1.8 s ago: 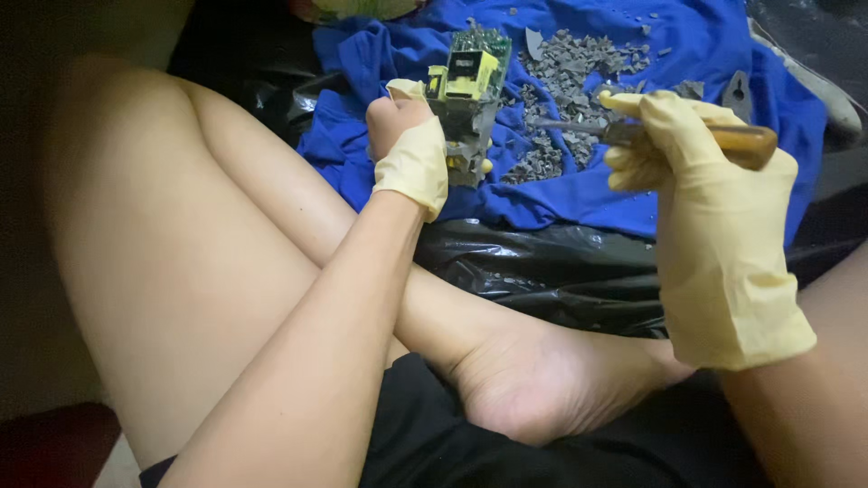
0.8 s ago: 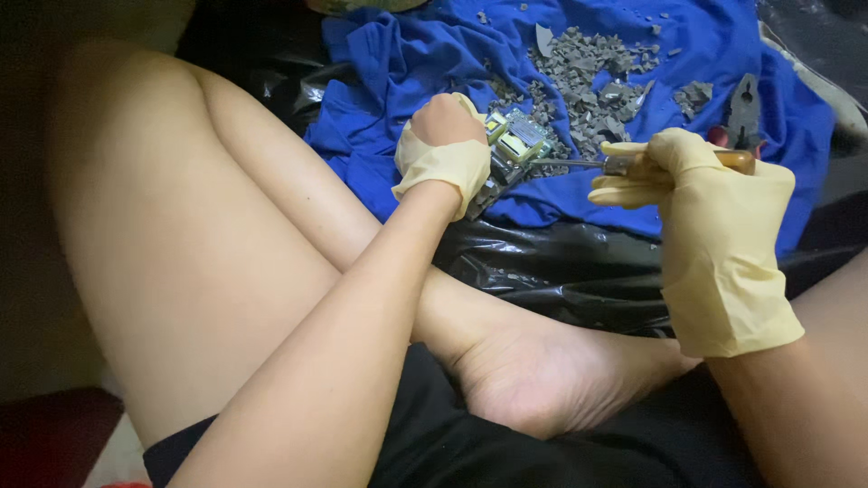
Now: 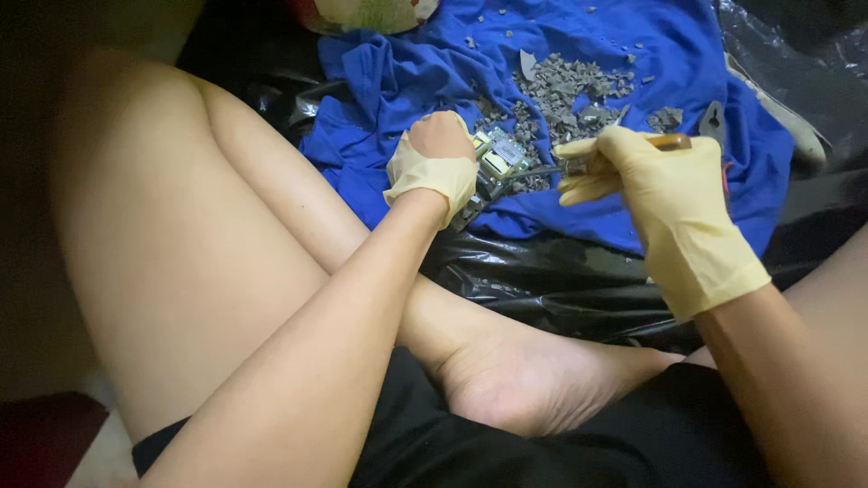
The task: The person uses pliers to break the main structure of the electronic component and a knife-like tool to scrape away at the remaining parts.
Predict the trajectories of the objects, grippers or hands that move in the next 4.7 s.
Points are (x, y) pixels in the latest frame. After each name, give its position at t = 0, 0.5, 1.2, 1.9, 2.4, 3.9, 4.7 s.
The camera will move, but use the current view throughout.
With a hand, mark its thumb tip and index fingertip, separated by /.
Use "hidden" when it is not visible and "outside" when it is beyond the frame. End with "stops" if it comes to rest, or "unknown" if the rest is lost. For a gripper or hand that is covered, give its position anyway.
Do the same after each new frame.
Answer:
circuit board with yellow transformer: (494, 167) (491, 167) (494, 170) (494, 170) (493, 170) (474, 170) (481, 168)
flat screwdriver with amber handle: (586, 161) (572, 176) (592, 190) (596, 187) (596, 192) (592, 174) (579, 196)
left hand: (451, 144)/(459, 151) (450, 144)/(457, 151) (455, 144)/(460, 151) (452, 143)/(457, 148) (456, 144)/(456, 150) (448, 157)/(448, 154) (445, 140)/(440, 149)
right hand: (600, 152)/(567, 157) (555, 179)/(530, 176) (593, 182)/(573, 176) (600, 174)/(581, 173) (599, 173)/(590, 180) (608, 165)/(594, 178) (573, 187)/(558, 180)

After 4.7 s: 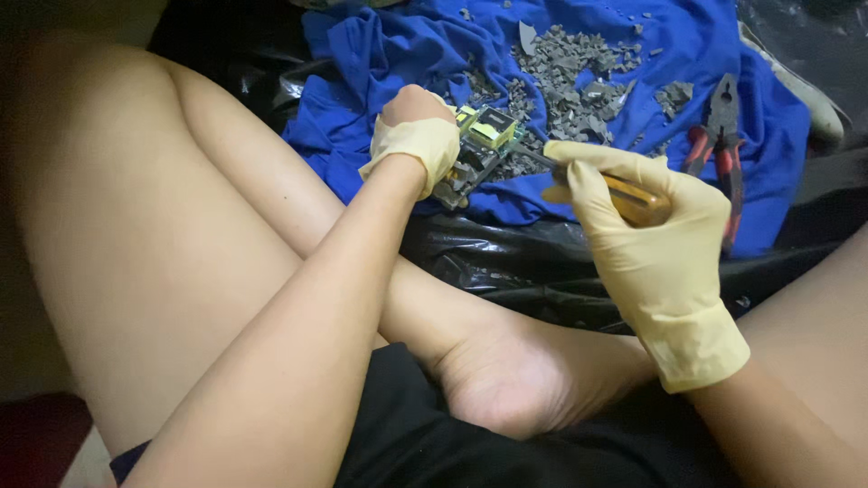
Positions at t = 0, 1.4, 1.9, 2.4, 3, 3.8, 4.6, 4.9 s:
flat screwdriver with amber handle: (580, 176) (630, 150) (569, 143) (558, 162) (580, 157) (583, 160) (587, 164) (588, 168)
left hand: (439, 120)/(435, 129) (439, 109)/(437, 138) (437, 113)/(434, 143) stops
right hand: (574, 166)/(558, 159) (640, 131)/(627, 136) (579, 136)/(575, 125) (555, 169)/(550, 146) (578, 167)/(578, 154) (585, 169)/(579, 153) (595, 170)/(586, 160) (590, 174)/(580, 161)

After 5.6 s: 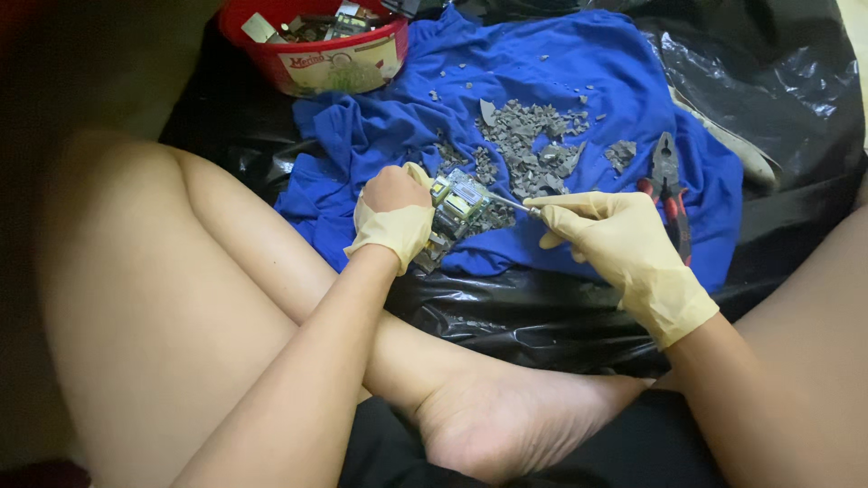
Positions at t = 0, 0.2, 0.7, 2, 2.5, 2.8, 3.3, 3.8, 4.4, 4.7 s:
circuit board with yellow transformer: (450, 213) (451, 212) (454, 210) (450, 210) (441, 193) (455, 203) stops
flat screwdriver with amber handle: (540, 213) (538, 214) (543, 211) (554, 201) (543, 213) (551, 213) (536, 226) (541, 230) (529, 231) (528, 234)
left hand: (412, 175)/(414, 203) (411, 177)/(413, 203) (413, 177)/(415, 202) (403, 169)/(407, 197) (398, 171)/(396, 188) (421, 181)/(419, 188) (418, 185)/(420, 190) (421, 186)/(422, 189) (425, 180)/(413, 187) (429, 180)/(412, 183)
right hand: (544, 217)/(535, 203) (538, 217)/(529, 202) (543, 214)/(535, 203) (554, 214)/(549, 193) (545, 215)/(541, 218) (556, 213)/(558, 223) (536, 231)/(541, 228) (541, 228)/(545, 241) (533, 233)/(537, 228) (527, 240)/(534, 233)

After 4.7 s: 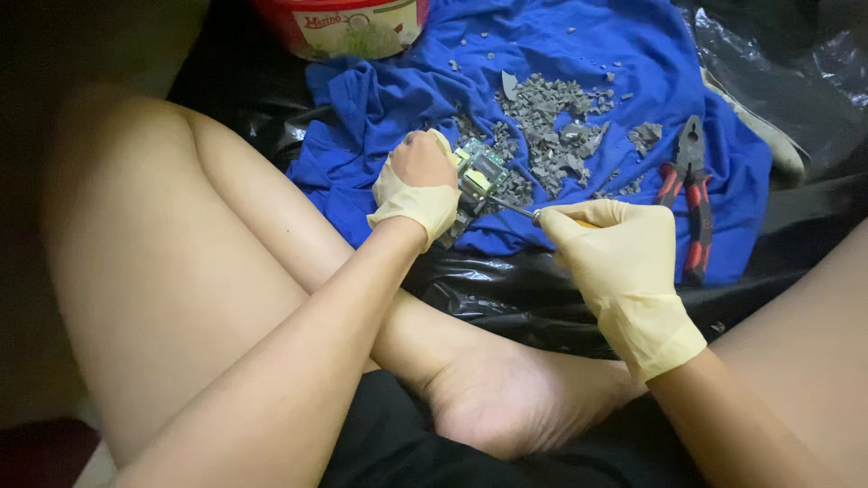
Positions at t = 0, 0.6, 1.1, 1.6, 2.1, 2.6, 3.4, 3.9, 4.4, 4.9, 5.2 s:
circuit board with yellow transformer: (472, 183) (475, 181) (474, 180) (473, 180) (476, 181) (474, 177) (477, 179) (462, 202) (458, 205) stops
flat screwdriver with amber handle: (542, 218) (543, 218) (546, 221) (543, 228) (523, 228) (512, 231) (536, 210) (559, 251) (550, 256) (538, 259) (532, 262)
left hand: (440, 156)/(422, 159) (441, 156)/(421, 158) (437, 154)/(427, 162) (439, 157)/(433, 164) (435, 155)/(439, 163) (435, 158)/(437, 163) (443, 155)/(439, 164) (451, 151)/(435, 175) (453, 149)/(435, 176) (443, 155)/(428, 179) (447, 153)/(427, 180)
right hand: (542, 224)/(549, 217) (545, 218)/(549, 215) (559, 227)/(556, 246) (541, 224)/(528, 246) (525, 235)/(536, 239) (497, 245)/(498, 217) (538, 212)/(525, 211) (562, 258)/(521, 259) (556, 267)/(513, 260) (542, 275)/(505, 263) (528, 277)/(497, 259)

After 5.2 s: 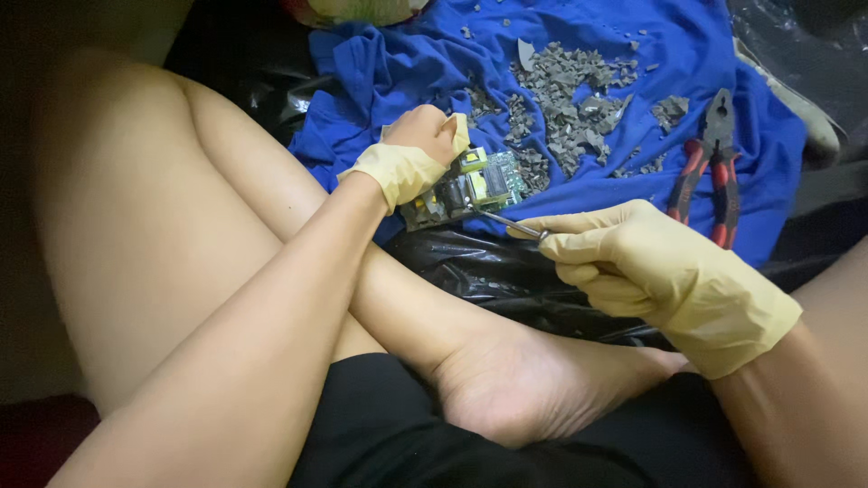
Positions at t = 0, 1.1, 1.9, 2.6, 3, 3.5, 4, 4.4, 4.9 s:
circuit board with yellow transformer: (465, 187) (462, 147) (464, 147) (467, 161) (465, 145) (465, 142) (469, 154) (468, 148) (467, 146)
flat screwdriver with amber handle: (549, 240) (543, 202) (548, 200) (541, 208) (537, 203) (534, 196) (573, 168) (574, 171) (573, 195)
left hand: (457, 127)/(437, 155) (436, 99)/(428, 125) (436, 114)/(437, 128) (444, 107)/(437, 141) (439, 106)/(435, 134) (437, 102)/(433, 129) (440, 112)/(437, 144) (438, 111)/(436, 136) (440, 111)/(436, 131)
right hand: (545, 256)/(511, 237) (550, 230)/(525, 181) (556, 229)/(527, 182) (553, 238)/(516, 198) (531, 224)/(520, 177) (521, 215)/(512, 175) (568, 193)/(562, 151) (563, 197)/(554, 150) (567, 225)/(542, 182)

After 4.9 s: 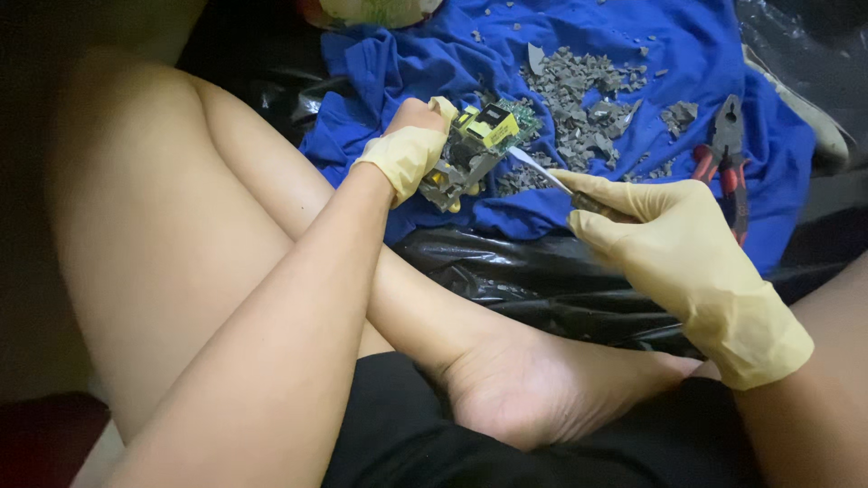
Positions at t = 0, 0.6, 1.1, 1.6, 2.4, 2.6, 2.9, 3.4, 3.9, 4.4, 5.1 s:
circuit board with yellow transformer: (473, 150) (472, 157) (475, 159) (476, 160) (469, 159) (471, 158) (479, 170) (485, 160) stops
flat screwdriver with amber handle: (580, 199) (566, 203) (568, 205) (563, 202) (560, 199) (560, 198) (536, 215) (524, 237) (577, 197) (574, 202) (569, 203)
left hand: (447, 115)/(442, 134) (447, 119)/(446, 147) (451, 117)/(447, 145) (444, 111)/(440, 144) (448, 120)/(451, 145) (451, 112)/(449, 146) (462, 118)/(448, 153) (456, 117)/(452, 148) (447, 112)/(444, 140) stops
right hand: (575, 230)/(550, 187) (557, 225)/(537, 196) (559, 224)/(542, 200) (556, 222)/(533, 201) (555, 223)/(543, 183) (554, 222)/(542, 183) (528, 230)/(506, 208) (510, 257)/(480, 235) (577, 196)/(544, 187) (572, 202)/(547, 191) (568, 233)/(563, 194)

